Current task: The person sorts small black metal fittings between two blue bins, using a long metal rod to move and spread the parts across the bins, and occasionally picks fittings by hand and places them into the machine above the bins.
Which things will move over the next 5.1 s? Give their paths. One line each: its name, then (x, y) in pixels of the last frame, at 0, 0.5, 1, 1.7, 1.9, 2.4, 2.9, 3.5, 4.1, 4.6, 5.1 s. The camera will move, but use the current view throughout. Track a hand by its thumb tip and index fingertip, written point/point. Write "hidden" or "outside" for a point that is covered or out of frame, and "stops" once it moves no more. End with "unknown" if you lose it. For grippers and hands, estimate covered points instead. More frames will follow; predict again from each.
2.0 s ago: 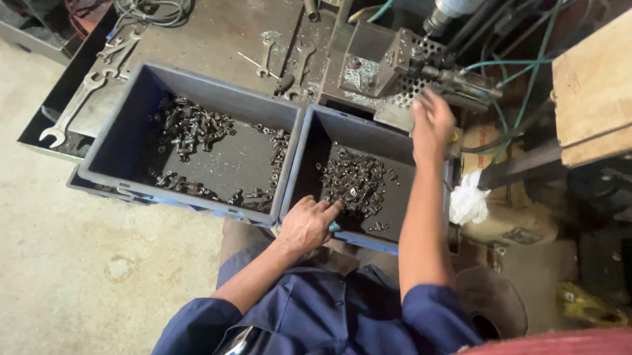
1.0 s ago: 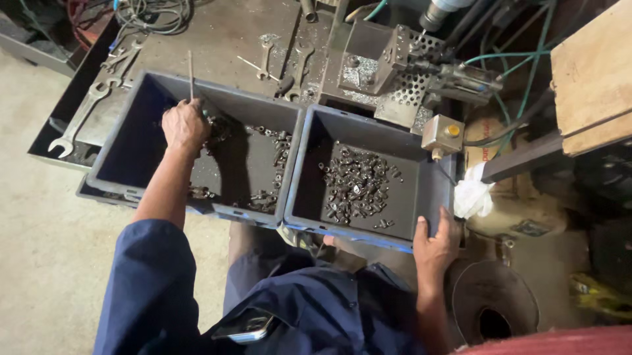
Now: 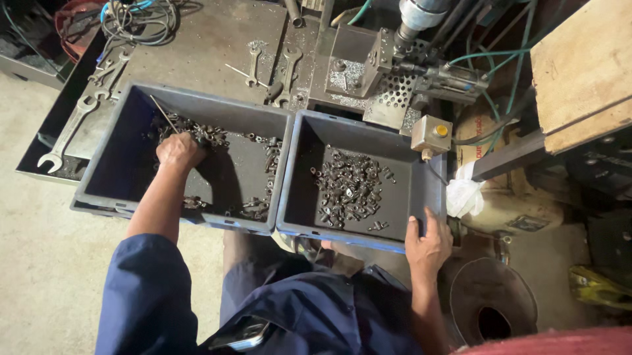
thin metal file with blue handle: (168, 120) (184, 141) (179, 130) (328, 173) (340, 179) (326, 149) (393, 68) (396, 65) (399, 55) (384, 62) (345, 76)
small black metal fitting: hidden hidden hidden (344, 207) (353, 208) (411, 218) (428, 201) (425, 201) (429, 200) (423, 200) (422, 201)
left hand: (194, 141)/(191, 144) (202, 158)/(196, 156) (200, 158)/(194, 156) (335, 213)/(333, 197) (332, 226)/(343, 202) (330, 154)/(336, 135) (374, 64)/(371, 65) (378, 68)/(378, 61) (384, 65)/(384, 56) (365, 74)/(365, 68) (351, 90)/(351, 90)
right hand: (413, 218)/(426, 208) (410, 218)/(423, 207) (408, 217)/(421, 206) (341, 213)/(344, 183) (349, 209)/(346, 197) (414, 208)/(416, 207) (424, 212)/(430, 204) (425, 208)/(430, 199) (428, 209)/(433, 204) (426, 208)/(429, 203) (423, 208)/(426, 202)

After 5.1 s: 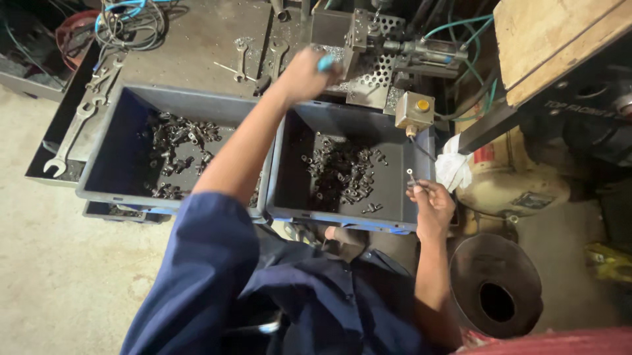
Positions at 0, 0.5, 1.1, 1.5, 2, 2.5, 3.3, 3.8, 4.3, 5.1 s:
thin metal file with blue handle: (327, 61) (313, 198) (315, 197) (317, 196) (313, 190) (293, 154) (215, 128) (203, 129) (197, 126) (291, 157)
small black metal fitting: (412, 178) (381, 81) (379, 51) (379, 44) stops
small black metal fitting: hidden hidden hidden hidden hidden hidden hidden hidden (200, 141) (328, 180)
left hand: (334, 74)/(334, 75) (303, 213)/(312, 185) (313, 214)/(315, 182) (310, 213)/(316, 181) (307, 203)/(315, 177) (295, 173)/(292, 161) (206, 159)/(204, 164) (204, 161)/(203, 163) (206, 160)/(205, 161) (315, 191)/(318, 170)
right hand: (418, 188)/(420, 182) (389, 86)/(391, 79) (377, 53)/(381, 42) (422, 113)/(433, 95) (417, 99)/(441, 72) (457, 90)/(459, 57) (398, 199)/(407, 188) (396, 199)/(405, 188) (441, 193)/(460, 183) (337, 188)/(335, 173)

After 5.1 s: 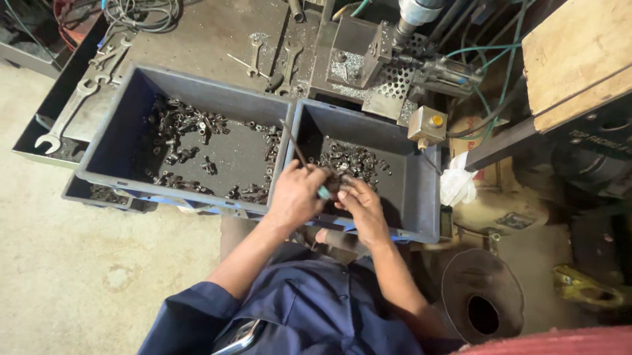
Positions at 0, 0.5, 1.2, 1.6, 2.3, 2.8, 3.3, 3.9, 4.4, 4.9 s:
thin metal file with blue handle: (301, 158) (340, 171) (328, 135) (383, 62) (312, 163) (326, 198) stops
small black metal fitting: (335, 184) (360, 187) (433, 183) (423, 190) (424, 186) (396, 77) (398, 63) stops
left hand: (321, 194)/(327, 173) (339, 219)/(354, 187) (332, 137)/(335, 127) (365, 61)/(362, 58) (316, 168)/(323, 156) (316, 217)/(326, 191) (317, 218)/(327, 188) stops
right hand: (342, 193)/(341, 178) (362, 197)/(360, 186) (434, 191)/(437, 182) (423, 200)/(427, 195) (425, 195)/(427, 189) (402, 79)/(404, 77) (406, 59)/(407, 59) stops

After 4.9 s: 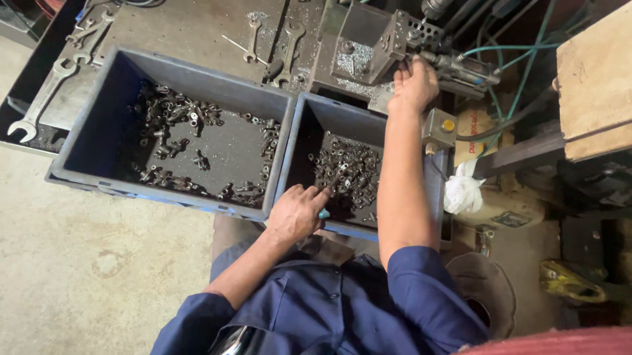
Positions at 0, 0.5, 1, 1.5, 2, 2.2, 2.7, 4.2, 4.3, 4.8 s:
thin metal file with blue handle: (328, 199) (327, 200) (327, 198) (248, 128) (148, 113) (150, 126) (161, 126) (334, 171) (332, 170) (379, 62)
left hand: (319, 219)/(328, 190) (319, 221)/(328, 189) (315, 212)/(329, 185) (256, 147)/(255, 134) (155, 136)/(157, 135) (159, 142)/(158, 144) (160, 150)/(161, 146) (318, 203)/(327, 176) (318, 196)/(325, 170) (364, 68)/(372, 57)
right hand: (419, 53)/(421, 53) (441, 118)/(449, 109) (453, 160)/(474, 139) (424, 213)/(437, 199) (481, 207)/(479, 216) (456, 211)/(461, 211) (407, 207)/(415, 199) (419, 196)/(427, 184) (425, 199)/(435, 189) (422, 199)/(427, 195)

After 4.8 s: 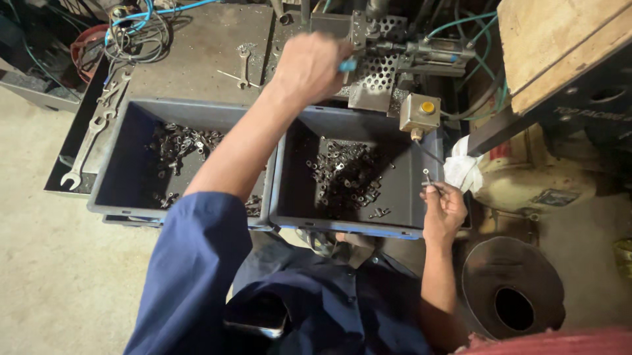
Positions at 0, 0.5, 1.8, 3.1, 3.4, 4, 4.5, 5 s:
thin metal file with blue handle: (349, 62) (343, 79) (330, 202) (211, 162) (210, 157) (197, 137) (307, 189) (322, 161)
small black metal fitting: (428, 178) (426, 178) (379, 47) stops
small black metal fitting: hidden hidden hidden hidden hidden hidden (327, 188) (439, 177)
left hand: (336, 70)/(341, 58) (346, 90)/(349, 84) (326, 217)/(332, 194) (213, 177)/(212, 179) (211, 176)/(211, 178) (213, 172)/(208, 167) (323, 183)/(324, 176) (316, 202)/(323, 165)
right hand: (431, 188)/(436, 183) (430, 188)/(434, 182) (375, 89)/(386, 64) (418, 198)/(432, 184) (418, 198)/(430, 185) (406, 198)/(415, 184) (328, 196)/(332, 175) (440, 178)/(445, 168)

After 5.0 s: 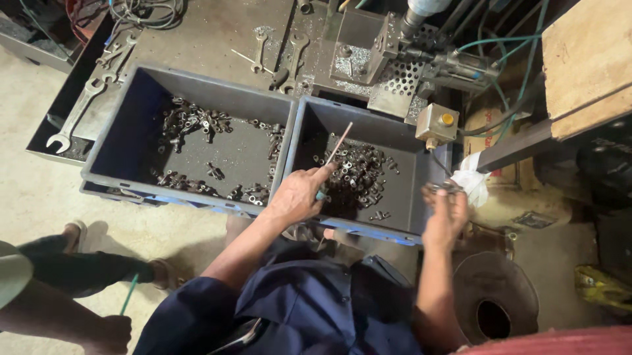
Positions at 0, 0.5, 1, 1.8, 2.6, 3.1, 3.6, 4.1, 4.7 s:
thin metal file with blue handle: (332, 158) (325, 158) (327, 116) (406, 53) (324, 197) (326, 198) (325, 200) (323, 199) (315, 189)
small black metal fitting: (441, 188) (451, 197) (434, 193) (429, 194) (405, 92) (406, 58) stops
left hand: (320, 198)/(333, 162) (317, 199)/(319, 151) (332, 119)/(337, 105) (388, 57)/(386, 59) (316, 213)/(324, 186) (320, 215)/(325, 183) (322, 217)/(325, 186) (315, 215)/(323, 184) (312, 201)/(320, 179)
right hand: (442, 189)/(447, 180) (446, 201)/(455, 192) (434, 203)/(442, 196) (432, 203)/(434, 200) (412, 96)/(413, 90) (412, 50)/(414, 49) (441, 125)/(450, 113) (437, 113)/(461, 86) (400, 182)/(406, 176)

